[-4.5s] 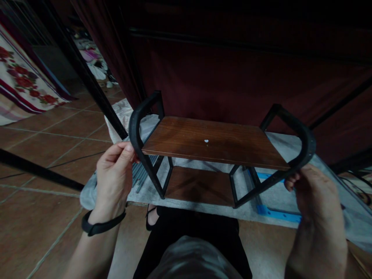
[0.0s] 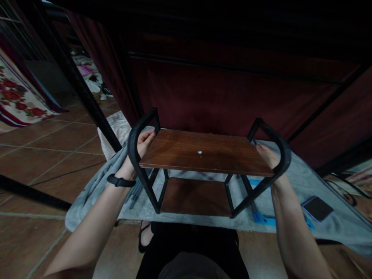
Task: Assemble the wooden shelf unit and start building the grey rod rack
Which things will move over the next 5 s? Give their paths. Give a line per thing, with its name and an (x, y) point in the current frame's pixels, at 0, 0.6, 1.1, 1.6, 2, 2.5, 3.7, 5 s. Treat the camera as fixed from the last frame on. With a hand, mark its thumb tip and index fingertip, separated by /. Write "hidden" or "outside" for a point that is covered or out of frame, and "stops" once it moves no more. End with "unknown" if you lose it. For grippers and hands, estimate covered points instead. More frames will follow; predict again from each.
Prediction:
right hand: (254, 145)/(253, 152) (250, 134)/(252, 146) (246, 134)/(251, 143) (248, 136)/(250, 146) (247, 133)/(249, 143) (248, 135)/(251, 144) (249, 135)/(254, 144) (250, 136)/(255, 146)

